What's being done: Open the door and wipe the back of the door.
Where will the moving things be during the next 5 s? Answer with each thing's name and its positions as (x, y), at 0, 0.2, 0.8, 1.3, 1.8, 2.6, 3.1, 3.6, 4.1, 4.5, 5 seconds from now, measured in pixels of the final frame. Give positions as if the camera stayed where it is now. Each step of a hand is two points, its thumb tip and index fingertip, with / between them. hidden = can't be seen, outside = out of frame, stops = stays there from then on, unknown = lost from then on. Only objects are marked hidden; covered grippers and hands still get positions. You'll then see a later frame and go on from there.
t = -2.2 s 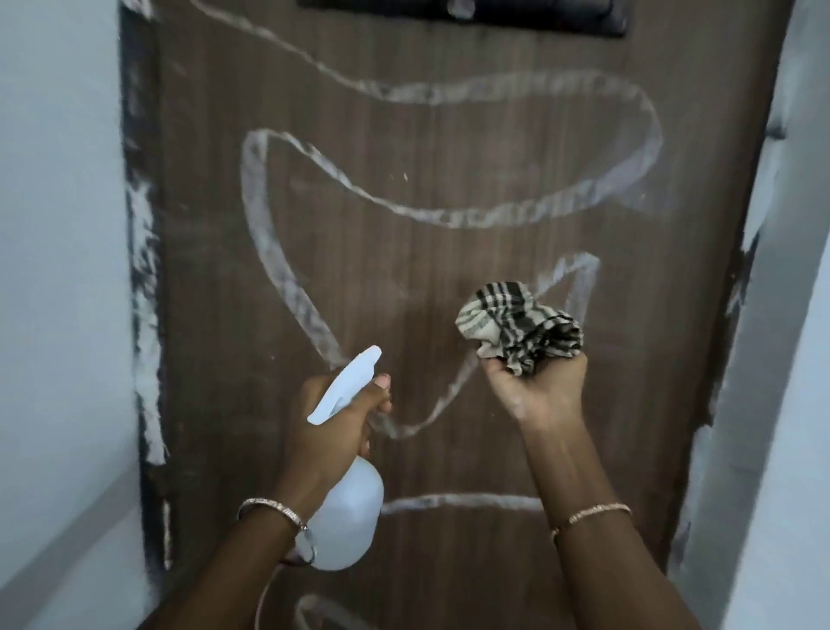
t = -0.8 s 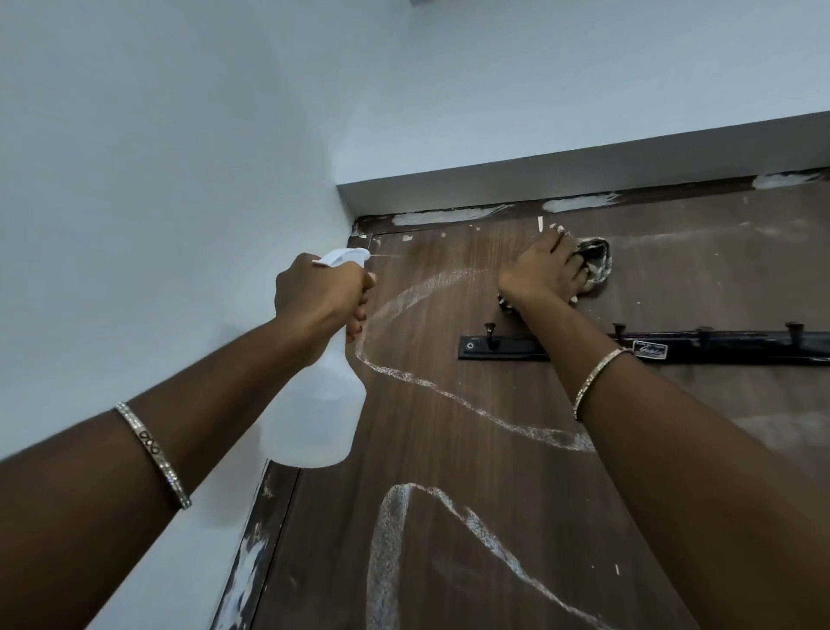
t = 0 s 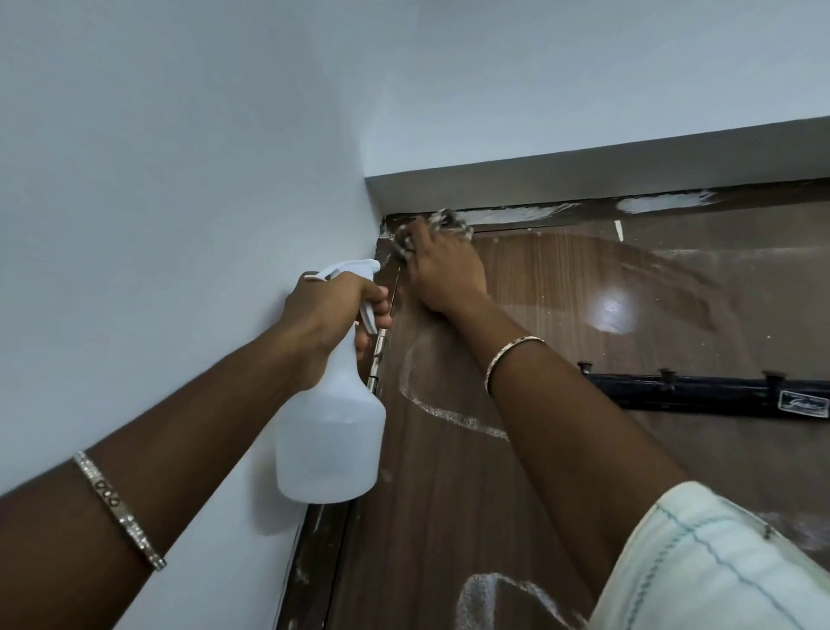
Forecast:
white translucent spray bottle: (335, 396) (337, 391) (333, 400) (328, 407) (319, 411) (311, 414) (307, 423) (308, 424) (317, 428) (315, 435) (305, 441)
black and white checked cloth: (432, 234) (427, 242) (413, 269) (438, 286) (433, 314) (425, 309) (453, 339) (445, 361) (532, 284) (512, 385) (479, 409)
left hand: (379, 296)/(386, 309) (378, 293)/(384, 300) (379, 300)/(383, 309) (373, 307)/(380, 318) (364, 309)/(372, 305) (364, 314)/(372, 327) (363, 320)/(371, 326) (365, 320)/(372, 325) (378, 323)/(386, 335) (375, 328)/(384, 341) (365, 337)/(376, 338)
right hand: (417, 252)/(417, 235) (393, 265)/(399, 242) (384, 307)/(378, 271) (414, 320)/(405, 273) (394, 344)/(408, 294) (384, 331)/(401, 285) (420, 373)/(422, 314) (407, 396)/(414, 339) (487, 301)/(507, 259) (465, 422)/(483, 365) (431, 449)/(441, 380)

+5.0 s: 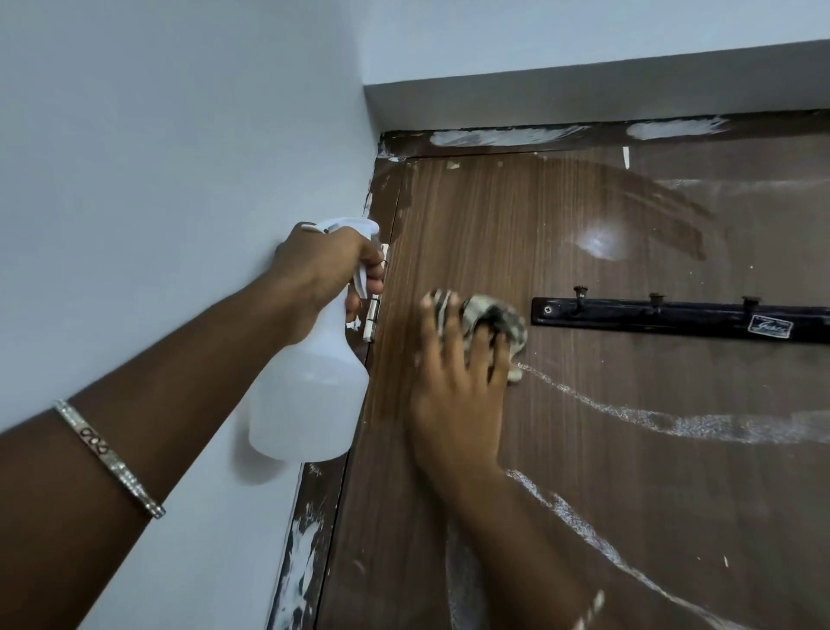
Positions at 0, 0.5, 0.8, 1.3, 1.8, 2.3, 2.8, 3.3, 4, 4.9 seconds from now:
white translucent spray bottle: (316, 355) (340, 348) (374, 324) (465, 300) (481, 316) (461, 333) (467, 393) (496, 430) (505, 442) (604, 410)
black and white checked cloth: (477, 330) (492, 214) (666, 183) (715, 166) (531, 173) (598, 177) (721, 257) (594, 253) (579, 252) outside
left hand: (372, 257)/(382, 259) (402, 241)/(412, 253) (439, 200)/(447, 179) (524, 194)/(527, 207) (523, 217)/(535, 223) (522, 225)/(530, 231) (521, 273)/(534, 292) (545, 305)/(558, 328) (565, 315)/(570, 330) (699, 283)/(701, 295)
right hand: (431, 365)/(442, 303) (452, 231)/(452, 187) (617, 184)/(640, 131) (643, 172)/(671, 125) (505, 193)/(503, 160) (548, 202)/(542, 164) (735, 295)/(688, 291) (610, 291)/(569, 286) (584, 283)/(538, 280) outside/(816, 240)

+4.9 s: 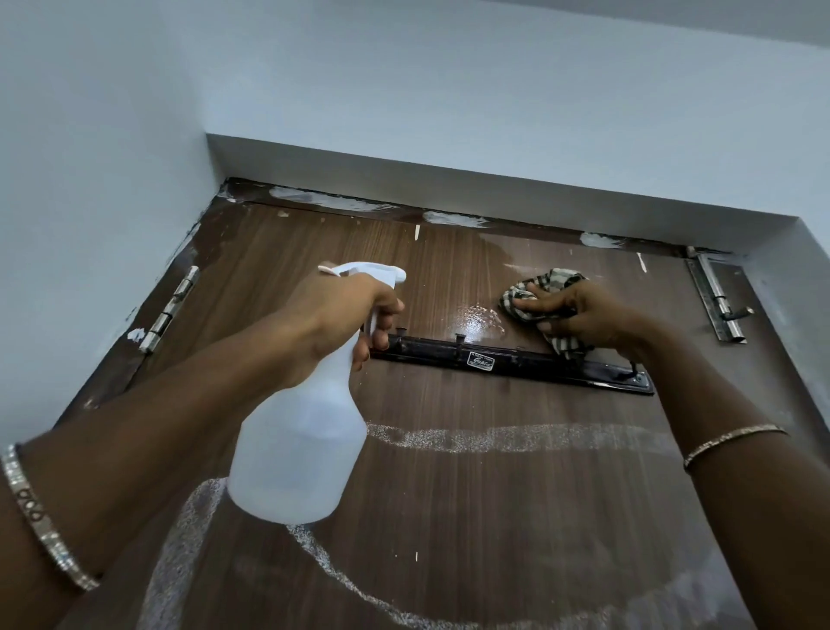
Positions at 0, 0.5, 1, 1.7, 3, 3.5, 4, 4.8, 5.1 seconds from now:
white translucent spray bottle: (314, 407) (337, 419) (346, 430) (342, 407) (411, 441) (491, 449) (574, 469) (588, 467) (583, 458)
black and white checked cloth: (550, 305) (490, 313) (511, 315) (517, 249) (656, 304) (600, 312) (654, 325) (653, 285) (670, 267)
left hand: (392, 306)/(398, 317) (403, 318)/(409, 330) (415, 326)/(424, 341) (408, 309)/(419, 323) (465, 341)/(482, 319) (544, 344)/(554, 336) (625, 355)/(628, 339) (638, 361)/(648, 366) (641, 357)/(639, 366)
right hand: (542, 329)/(515, 302) (505, 340)/(475, 334) (524, 347)/(494, 338) (461, 246)/(469, 220) (615, 300)/(624, 269) (582, 324)/(560, 297) (625, 342)/(592, 315) (625, 289)/(607, 267) (644, 268)/(648, 246)

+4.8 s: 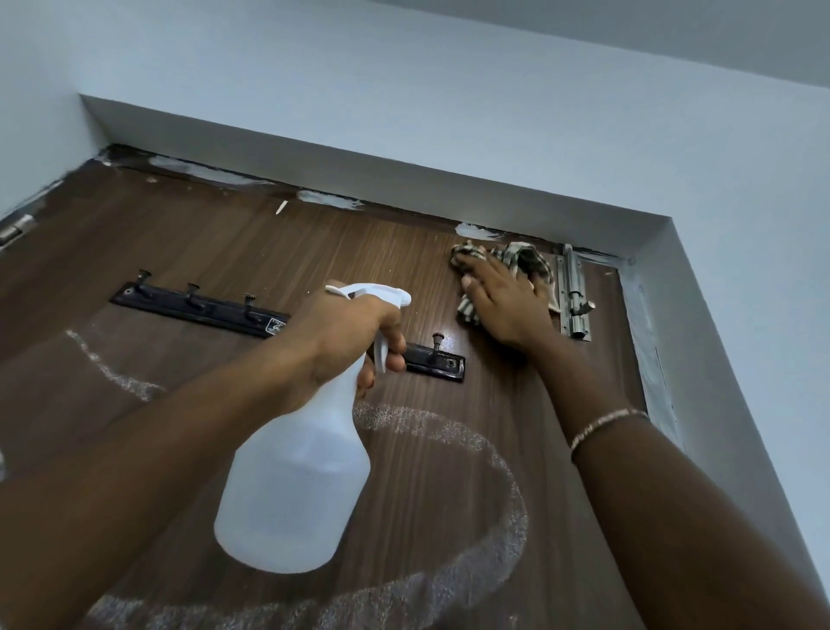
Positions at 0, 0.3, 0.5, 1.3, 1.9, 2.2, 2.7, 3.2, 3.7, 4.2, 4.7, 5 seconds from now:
white translucent spray bottle: (310, 436) (313, 427) (312, 418) (349, 445) (380, 454) (356, 454) (341, 452) (421, 475) (438, 518) (421, 524) (455, 598) (435, 627)
black and white checked cloth: (503, 275) (529, 260) (535, 300) (538, 317) (582, 370) (607, 370) (617, 332) (614, 273) (621, 300) (638, 298) (637, 429) (636, 402)
left hand: (394, 327)/(412, 337) (399, 323)/(407, 337) (401, 313)/(406, 319) (433, 327)/(453, 327) (462, 332)/(480, 314) (442, 336)/(460, 325) (437, 338)/(456, 330) (492, 355)/(511, 348) (526, 393)/(535, 386) (506, 399)/(512, 409) (529, 454)/(545, 459) (517, 476)/(533, 476)
right hand: (470, 275)/(463, 254) (499, 258)/(513, 238) (499, 293)/(521, 273) (498, 319)/(508, 289) (543, 372)/(553, 343) (570, 368)/(588, 350) (591, 330)/(581, 308) (594, 272)/(573, 263) (602, 312)/(590, 284) (610, 322)/(603, 305) (602, 473)/(579, 408) (605, 427)/(580, 376)

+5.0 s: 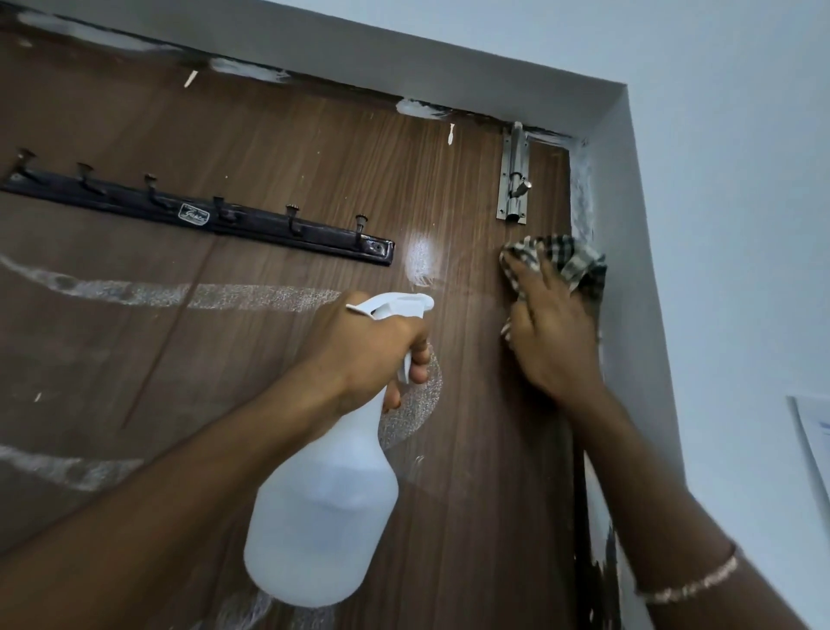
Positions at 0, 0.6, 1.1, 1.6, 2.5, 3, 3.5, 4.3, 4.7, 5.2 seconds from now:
white translucent spray bottle: (335, 460) (304, 475) (241, 469) (119, 474) outside outside outside outside outside outside
black and white checked cloth: (554, 277) (551, 327) (424, 273) (404, 323) (343, 282) (222, 271) (182, 255) (1, 192) outside outside
left hand: (418, 340)/(433, 338) (386, 337)/(389, 361) (322, 318)/(332, 333) (230, 313)/(245, 334) outside outside outside outside outside outside
right hand: (520, 301)/(508, 257) (504, 353)/(504, 297) (372, 280)/(391, 240) (346, 339)/(364, 299) (292, 295)/(314, 267) (147, 271)/(191, 241) (117, 267)/(150, 232) outside outside outside

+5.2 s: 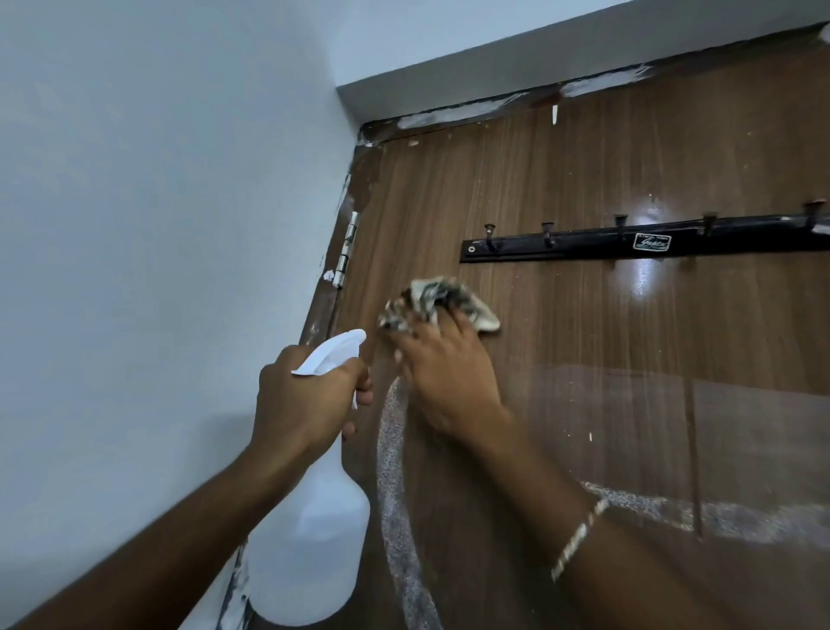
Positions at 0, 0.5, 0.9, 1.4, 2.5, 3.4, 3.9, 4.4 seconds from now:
white translucent spray bottle: (313, 486) (253, 521) (224, 539) (234, 543) (221, 560) (289, 583) (303, 584) (310, 587)
black and white checked cloth: (437, 309) (402, 273) (345, 329) (341, 356) (360, 371) (700, 349) (413, 349) (586, 375)
left hand: (354, 358)/(360, 374) (301, 383)/(307, 402) (287, 413)/(294, 432) (293, 404)/(302, 418) (284, 412)/(293, 426) (380, 421)/(385, 444) (367, 426)/(372, 432) (375, 423)/(382, 443)
right hand: (403, 352)/(394, 324) (370, 306)/(368, 286) (317, 362)/(313, 347) (327, 399)/(303, 364) (323, 419)/(328, 391) (640, 372)/(663, 337) (374, 386)/(386, 354) (528, 395)/(549, 354)

